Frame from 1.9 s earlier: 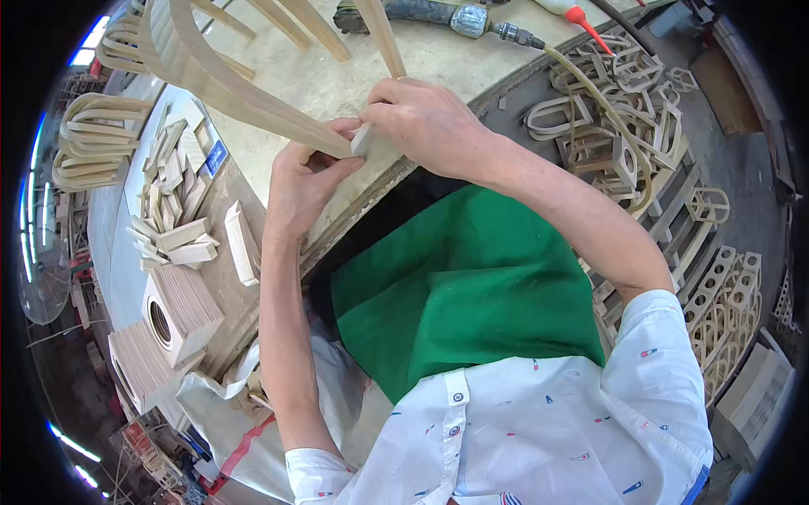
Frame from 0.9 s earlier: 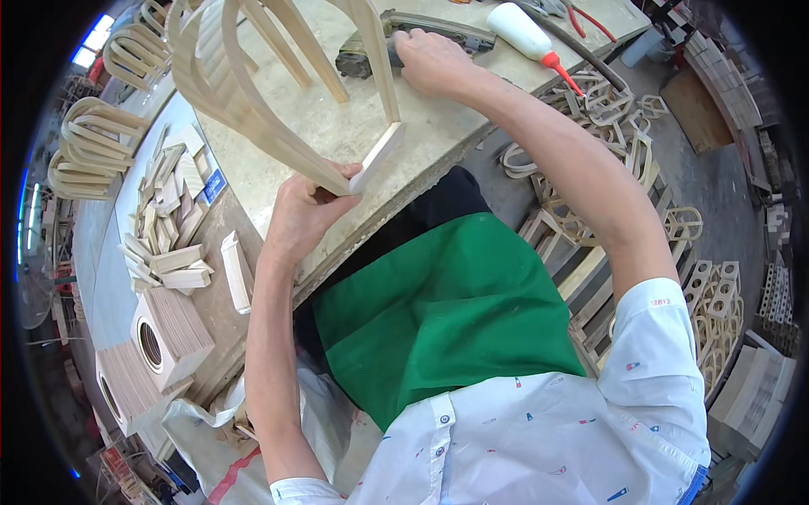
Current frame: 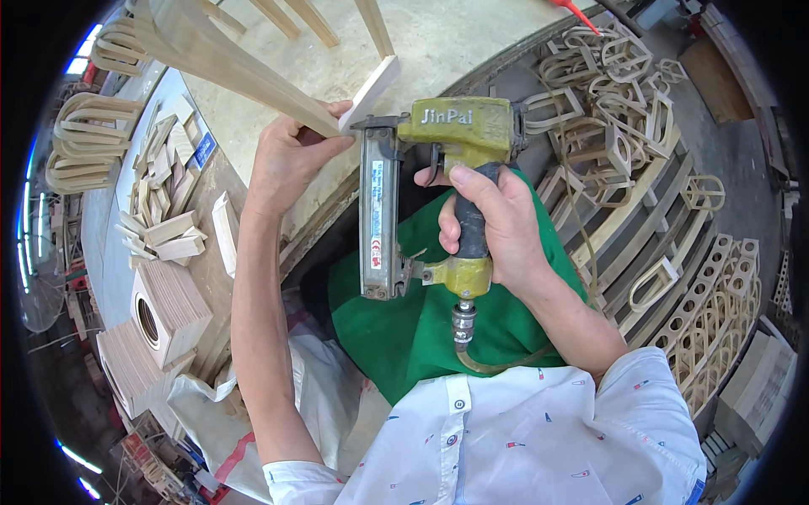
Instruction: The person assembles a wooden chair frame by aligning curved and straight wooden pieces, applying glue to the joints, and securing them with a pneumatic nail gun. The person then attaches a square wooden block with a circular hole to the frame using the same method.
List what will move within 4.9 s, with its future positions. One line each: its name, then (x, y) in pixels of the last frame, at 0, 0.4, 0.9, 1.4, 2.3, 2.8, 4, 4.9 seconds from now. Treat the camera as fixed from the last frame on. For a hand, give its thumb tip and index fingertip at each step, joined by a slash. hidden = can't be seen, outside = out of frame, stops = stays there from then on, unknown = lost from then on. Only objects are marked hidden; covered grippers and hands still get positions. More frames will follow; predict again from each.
arched wooden frame: (259, 48) (260, 47) (256, 51) (257, 53) (232, 36) (238, 34) (285, 42) (279, 46)
yellow-green pneumatic nail gun: (440, 174) (439, 173) (438, 171) (439, 173) (486, 112) hidden (487, 115) (475, 123)
short wooden slat: (369, 92) (369, 91) (368, 92) (370, 93) (357, 106) (357, 104) (373, 96) (369, 97)
left hand: (346, 143)/(345, 115) (346, 139)/(344, 106) (346, 139)/(344, 111) (342, 143)/(344, 113) (360, 89)/(357, 56) (367, 87)/(368, 59) (379, 80)/(384, 51) (381, 79)/(384, 54)

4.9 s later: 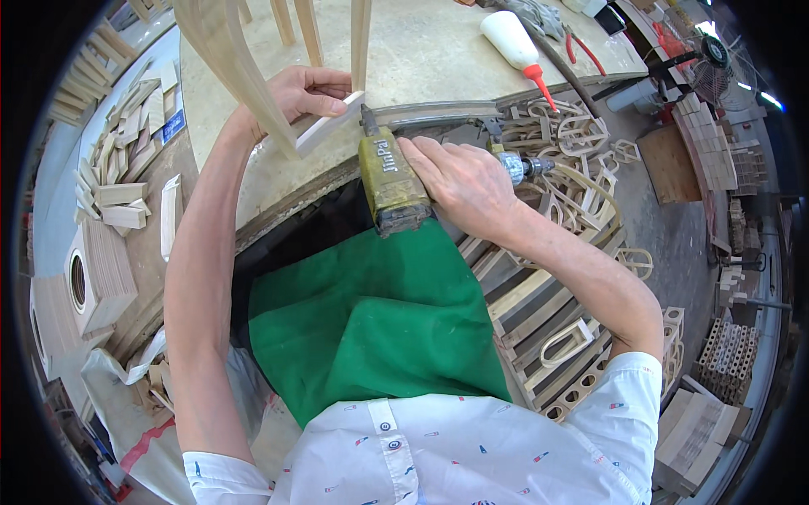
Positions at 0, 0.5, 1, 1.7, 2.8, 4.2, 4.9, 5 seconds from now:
arched wooden frame: (272, 50) (271, 59) (272, 51) (279, 71) (280, 69) (260, 28) (264, 34) (264, 34)
yellow-green pneumatic nail gun: (415, 170) (411, 170) (410, 165) (387, 202) (381, 211) (417, 50) stops
short wooden slat: (330, 124) (329, 125) (329, 123) (335, 115) (338, 117) (319, 80) (311, 73) (311, 73)
short wooden slat: hidden hidden hidden hidden hidden hidden (254, 217) (275, 237)
left hand: (346, 111)/(356, 86) (345, 110)/(356, 82) (344, 104)/(352, 76) (294, 147)/(293, 133) (297, 147)/(293, 136) (204, 184)/(185, 166) (242, 239)/(230, 230) (276, 223)/(269, 208)
right hand: (426, 177)/(409, 140) (424, 177)/(407, 140) (428, 168)/(413, 133) (404, 166)/(384, 166) (400, 182)/(380, 185) (336, 128)/(341, 98) (316, 215)/(294, 192) (303, 213)/(282, 195)

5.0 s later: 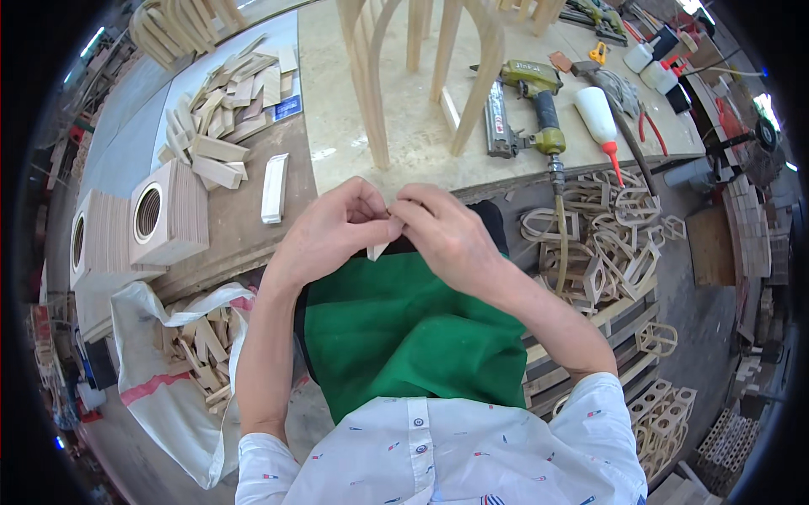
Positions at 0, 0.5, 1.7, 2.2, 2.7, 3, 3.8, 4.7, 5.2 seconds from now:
arched wooden frame: (420, 66) (409, 75) (403, 72) (407, 72) (405, 72) (408, 71) (409, 61) (404, 85) (402, 87)
yellow-green pneumatic nail gun: (526, 104) (526, 104) (526, 104) (526, 104) (526, 104) (526, 104) (518, 106) (461, 248) (453, 243)
short wooden slat: (450, 111) (457, 109) (464, 111) (466, 112) (466, 113) (467, 114) (463, 111) (460, 117) (461, 118)
short wooden slat: (382, 237) (421, 160) (418, 165) (419, 164) (419, 164) (417, 163) (436, 157) stops
left hand: (387, 225)/(381, 211) (388, 174)/(393, 153) (401, 181)/(408, 165) (398, 184)/(399, 174) (401, 180)/(407, 167) (400, 180)/(407, 164) (399, 180)/(402, 167) stops
right hand: (412, 224)/(401, 204) (450, 161)/(446, 151) (445, 165)/(436, 150) (447, 166)/(437, 150) (447, 166)/(437, 150) (444, 167)/(434, 152) (523, 109)/(533, 117) (485, 245)/(465, 239) (476, 244)/(456, 233)

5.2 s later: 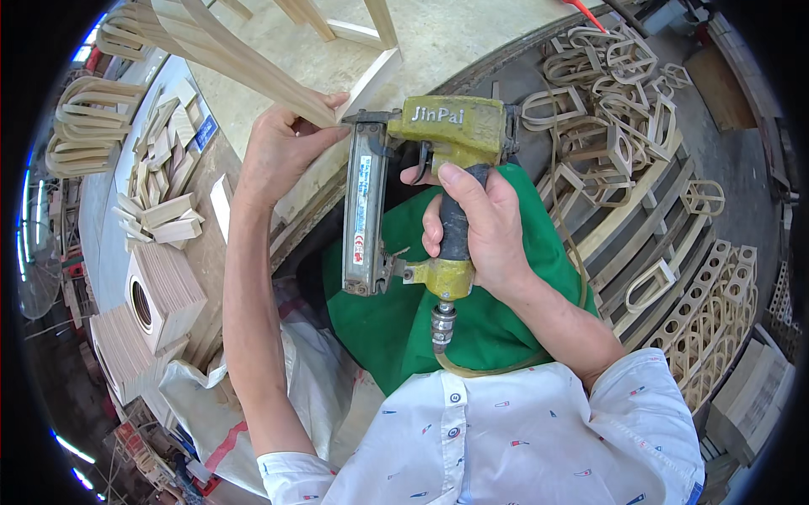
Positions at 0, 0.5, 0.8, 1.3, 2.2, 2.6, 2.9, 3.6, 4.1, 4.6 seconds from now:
arched wooden frame: (268, 45) (265, 43) (266, 43) (258, 37) (239, 24) (238, 23) (244, 24) (284, 38) stops
yellow-green pneumatic nail gun: (427, 174) (430, 173) (428, 174) (432, 171) (481, 99) (481, 99) (491, 94) (483, 112) (476, 121) (471, 122)
left hand: (339, 132)/(337, 121) (337, 134)/(334, 118) (335, 136)/(335, 117) (330, 140)/(331, 119) (369, 88)/(373, 44) (369, 88)/(371, 46) (365, 88)/(367, 46) (378, 83)/(382, 38) stops
right hand: (452, 165)/(426, 161) (456, 163)/(431, 160) (451, 162)/(428, 163) (454, 157)/(431, 158) (504, 81)/(481, 88) (502, 79)/(476, 80) (513, 74)/(488, 75) (502, 118)/(469, 73) (493, 127)/(462, 87) (489, 129)/(462, 88)

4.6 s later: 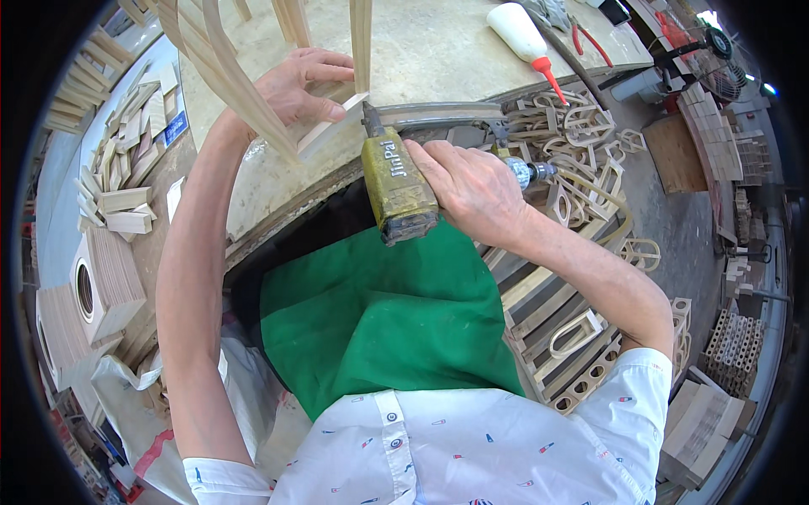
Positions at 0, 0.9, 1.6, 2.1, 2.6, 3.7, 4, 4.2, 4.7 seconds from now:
arched wooden frame: (268, 57) (260, 52) (274, 33) (260, 43) (272, 34) (241, 45) stops
yellow-green pneumatic nail gun: (420, 174) (416, 174) (438, 51) (426, 50) stops
short wooden slat: hidden hidden (335, 67) (284, 73) (271, 82) (262, 81) (268, 80) stops
short wooden slat: (334, 125) (333, 125) (334, 125) (337, 102) (319, 77) (317, 67) (323, 65) stops
short wooden slat: hidden hidden hidden hidden (182, 201) (317, 133) (325, 139) (316, 138) (312, 138)
left hand: (340, 119)/(353, 76) (339, 119)/(352, 76) (229, 95)/(221, 74) (234, 140)/(224, 129) (191, 219)/(173, 218) (274, 167)/(275, 145) (292, 164)/(290, 140) (293, 171)/(290, 141) (303, 167)/(303, 130)
right hand: (434, 183)/(418, 142) (434, 182)/(418, 147) (443, 19)/(446, 42) (354, 105)/(363, 72) (339, 99)/(340, 81) (349, 123)/(344, 117) (356, 130)/(348, 124) (339, 125)/(335, 120) (335, 124)/(330, 119)

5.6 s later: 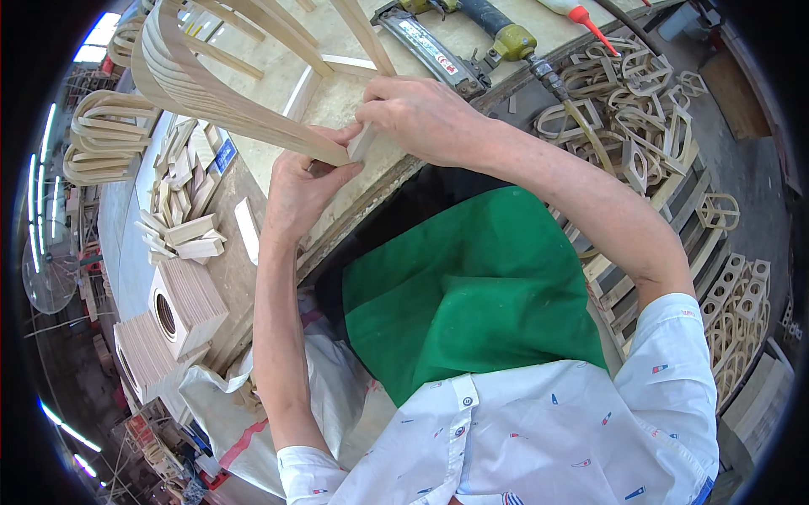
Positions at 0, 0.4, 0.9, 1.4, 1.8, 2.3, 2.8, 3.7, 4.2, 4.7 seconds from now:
arched wooden frame: (250, 69) (252, 63) (259, 64) (264, 74) (262, 75) (264, 79) (263, 78) (265, 78) (264, 77) (256, 46)
yellow-green pneumatic nail gun: (453, 33) (453, 33) (455, 25) (464, 184) (444, 196) (443, 197) (443, 195) (444, 197) (445, 195) (476, 161)
short wooden slat: (300, 95) (301, 90) (303, 90) (305, 86) (304, 86) (303, 87) (304, 86) (305, 86) (304, 87) (310, 73)
short wooden slat: (363, 139) (366, 135) (377, 116) stops
left hand: (358, 167)/(357, 138) (358, 161)/(354, 151) (358, 162)/(348, 159) (359, 161)/(350, 158) (354, 162)/(350, 149) (357, 160)/(356, 130) (356, 163)/(352, 149) (352, 168)/(353, 148) (350, 166)/(356, 129) (332, 130)/(330, 81)
right hand: (387, 120)/(375, 116) (377, 118)/(370, 109) (454, 5)/(465, 7) (484, 174)/(465, 171) (457, 192)/(443, 182) (457, 197)/(442, 186) (456, 195)/(443, 187) (453, 198)/(441, 190) (452, 197)/(441, 190) (497, 152)/(481, 150)

